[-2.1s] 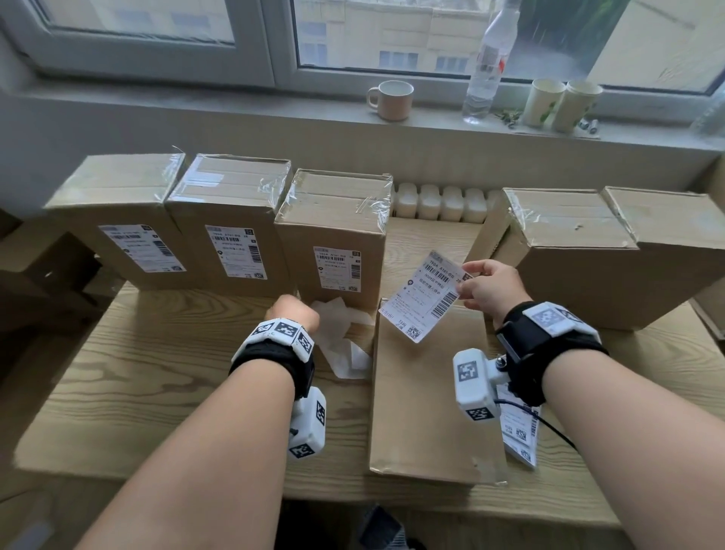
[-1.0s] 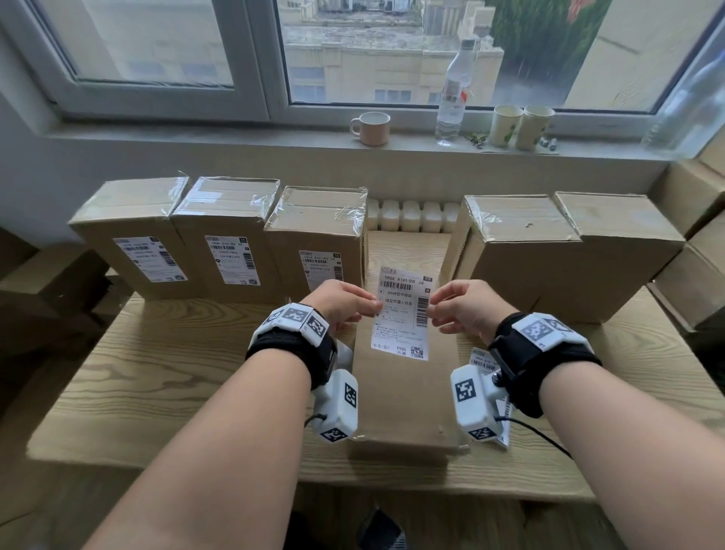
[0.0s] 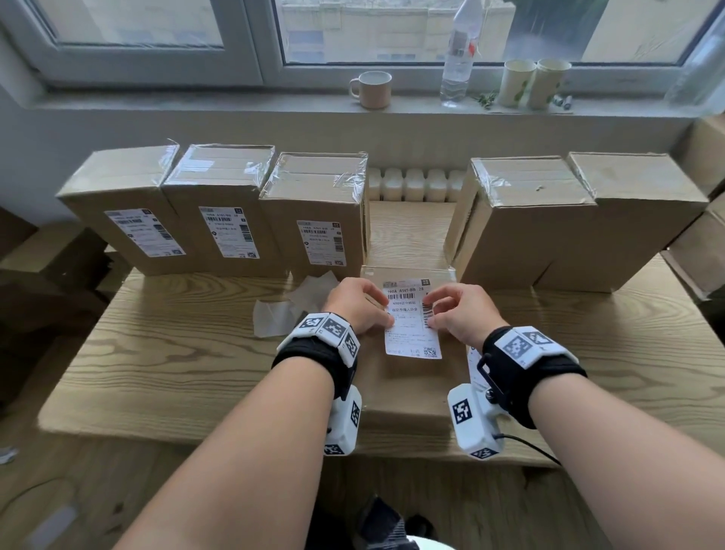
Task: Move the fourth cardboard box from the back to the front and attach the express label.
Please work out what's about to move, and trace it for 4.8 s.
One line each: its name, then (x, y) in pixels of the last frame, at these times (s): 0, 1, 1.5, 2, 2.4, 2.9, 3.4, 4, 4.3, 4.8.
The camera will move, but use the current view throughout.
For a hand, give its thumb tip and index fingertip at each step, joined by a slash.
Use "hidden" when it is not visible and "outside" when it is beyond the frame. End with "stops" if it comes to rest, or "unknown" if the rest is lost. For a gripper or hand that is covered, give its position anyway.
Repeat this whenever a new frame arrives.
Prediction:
cardboard box: (408, 352) (408, 352) (408, 352) (408, 352) (408, 352) (413, 335) (418, 300) (426, 256) (426, 242) (423, 214)
white express label: (411, 319) (409, 324) (409, 326) (409, 324) (410, 325) (413, 313) (418, 289) (426, 276) (424, 270) (420, 247)
left hand: (396, 323)/(388, 307) (397, 326)/(386, 306) (400, 327)/(404, 288) (393, 338)/(380, 272) (396, 366)/(382, 284) (386, 314)/(372, 303) (380, 270)/(364, 246) (381, 195)/(372, 230) (384, 205)/(371, 225) (385, 207)/(377, 218)
right hand: (429, 325)/(423, 305) (424, 326)/(423, 309) (416, 322)/(416, 287) (420, 325)/(441, 276) (418, 357)/(436, 284) (428, 298)/(440, 289) (446, 258)/(464, 246) (453, 219)/(482, 227) (474, 202)/(480, 244) (467, 212)/(467, 226)

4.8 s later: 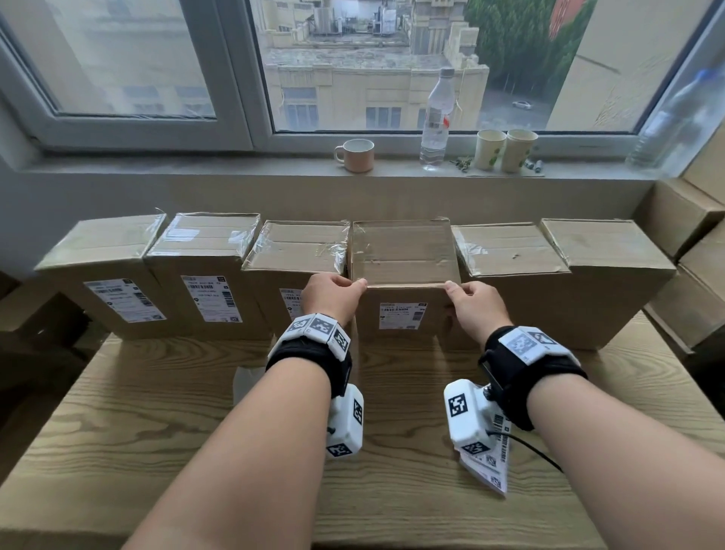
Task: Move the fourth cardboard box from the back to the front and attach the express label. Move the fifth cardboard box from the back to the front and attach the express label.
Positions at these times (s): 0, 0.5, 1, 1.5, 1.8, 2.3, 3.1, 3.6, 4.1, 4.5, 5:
cardboard box: (512, 276) (512, 276) (512, 276) (507, 281) (512, 286) (526, 308) (434, 416) (380, 420) (391, 423) stops
white express label: (489, 442) (489, 442) (489, 442) (489, 442) (489, 442) (489, 442) (489, 442) (489, 442) (489, 442) (489, 442) (478, 419)
left hand: (366, 277)/(358, 288) (362, 265)/(355, 280) (449, 272)/(456, 287) (474, 267)/(456, 280) (484, 286)/(465, 293) (501, 272)/(484, 287) (403, 312)/(372, 316) (341, 345)/(316, 343) (337, 349)/(328, 333) (390, 348)/(389, 345) (388, 348)/(388, 346)
right hand: (447, 281)/(448, 293) (443, 283)/(445, 288) (554, 275)/(549, 276) (568, 294)/(575, 281) (558, 317)/(568, 295) (600, 310)/(602, 288) (483, 316)/(500, 340) (421, 356)/(417, 351) (447, 358)/(440, 355) (482, 407)/(484, 396) (457, 462)/(474, 416)

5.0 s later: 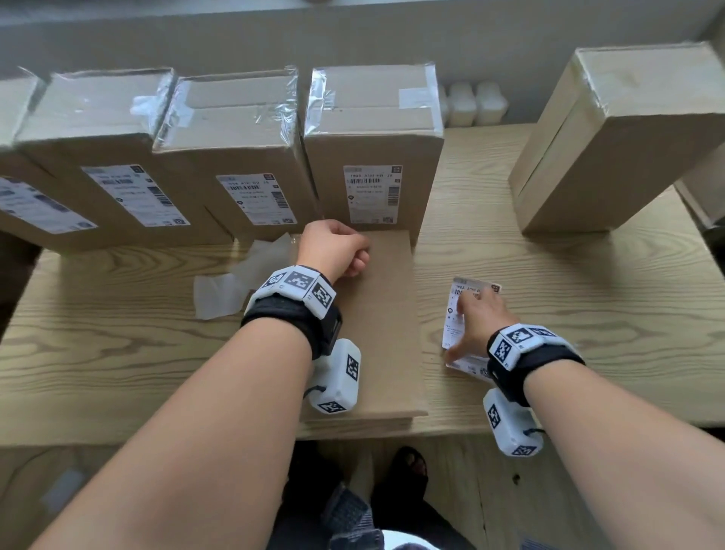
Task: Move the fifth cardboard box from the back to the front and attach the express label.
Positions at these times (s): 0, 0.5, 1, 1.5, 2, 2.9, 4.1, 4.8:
white express label: (467, 318) (468, 302) (480, 269) (404, 200) (416, 222) (438, 256) (445, 250) (425, 264)
left hand: (363, 244)/(363, 242) (361, 243)/(360, 240) (387, 233)/(387, 236) (382, 207)/(382, 208) (387, 204)/(381, 201) (397, 207)/(401, 215) (402, 207)/(406, 214) (407, 214)/(405, 208)
right hand: (442, 358)/(463, 311) (455, 316)/(466, 322) (491, 251)/(485, 263) (447, 220)/(438, 220) (422, 191)/(429, 192) (411, 207)/(409, 214) (410, 203)/(401, 197) (410, 204)/(417, 202)

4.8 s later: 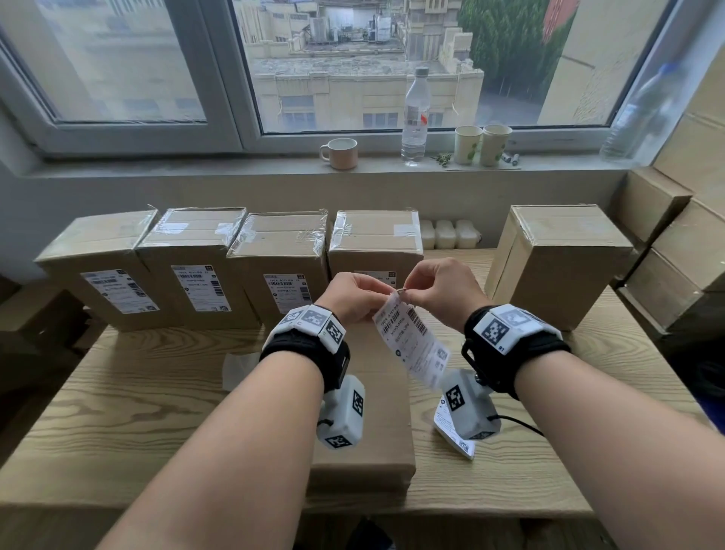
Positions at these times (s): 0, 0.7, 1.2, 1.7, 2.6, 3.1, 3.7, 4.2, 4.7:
white express label: (410, 338) (381, 316) (378, 295) (350, 310) (361, 340) (363, 338) (357, 361) (354, 370) (354, 373)
left hand: (396, 301)/(395, 298) (373, 298)/(364, 301) unknown
right hand: (398, 294)/(402, 293) (399, 293)/(412, 294) (410, 288)/(409, 279) (377, 305)/(373, 288) (384, 320)/(373, 301) (388, 336)/(393, 324) (381, 366)/(375, 354) (374, 374)/(370, 357) (369, 376)/(367, 359)

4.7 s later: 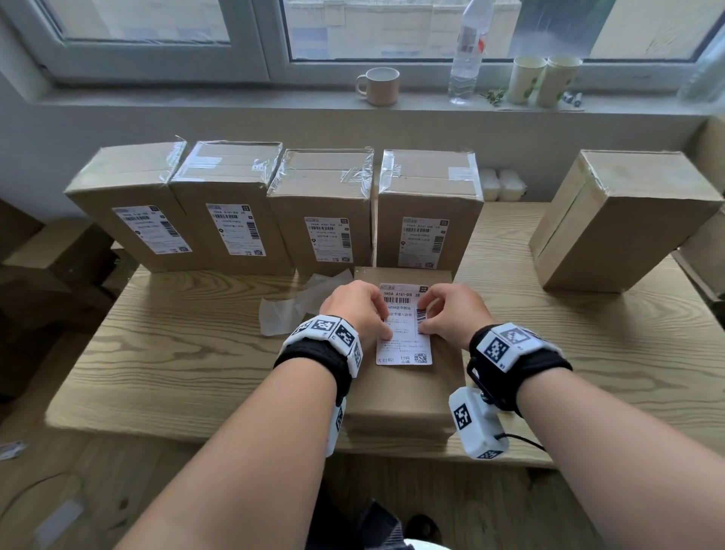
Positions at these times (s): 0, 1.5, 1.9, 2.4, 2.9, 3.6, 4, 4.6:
cardboard box: (403, 352) (403, 352) (403, 352) (403, 352) (398, 357) (398, 352) (426, 345) (565, 285)
white express label: (403, 324) (403, 328) (400, 325) (396, 332) (397, 333) (391, 343) (426, 336) (567, 281)
left hand: (393, 334)/(384, 319) (393, 303)/(357, 261) (393, 340)/(349, 272) (387, 364)/(341, 283) (375, 373)/(341, 287) (350, 240)/(341, 283) (375, 214)/(367, 269) (536, 149)/(498, 199)
right hand: (419, 328)/(417, 310) (416, 296)/(437, 284) (411, 338)/(449, 283) (405, 367)/(445, 298) (408, 375)/(443, 299) (438, 249)/(439, 308) (487, 198)/(476, 272) (700, 130)/(668, 207)

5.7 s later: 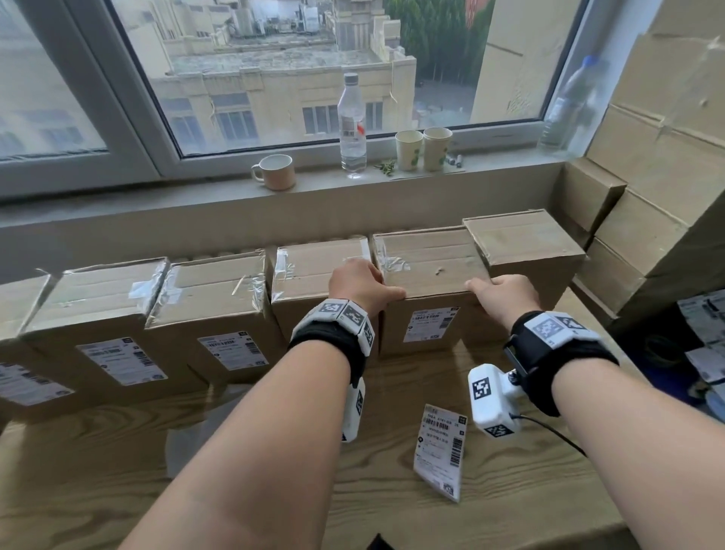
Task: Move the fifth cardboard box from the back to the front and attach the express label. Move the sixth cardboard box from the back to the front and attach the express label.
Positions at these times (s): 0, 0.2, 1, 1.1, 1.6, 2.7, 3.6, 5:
cardboard box: (524, 252) (524, 252) (534, 267) (538, 267) (575, 268) (431, 484) (317, 478) (331, 474)
left hand: (408, 289)/(385, 291) (402, 285)/(375, 269) (495, 247)/(486, 240) (495, 250)/(489, 248) (513, 266)/(507, 261) (372, 360)/(351, 365) (265, 412)/(248, 413) (307, 381)/(314, 379)
right hand: (468, 284)/(473, 298) (465, 288)/(469, 297) (571, 248)/(570, 236) (561, 254)/(571, 238) (581, 233)/(599, 223) (462, 343)/(491, 380) (344, 394)/(363, 370) (442, 436)/(458, 403)

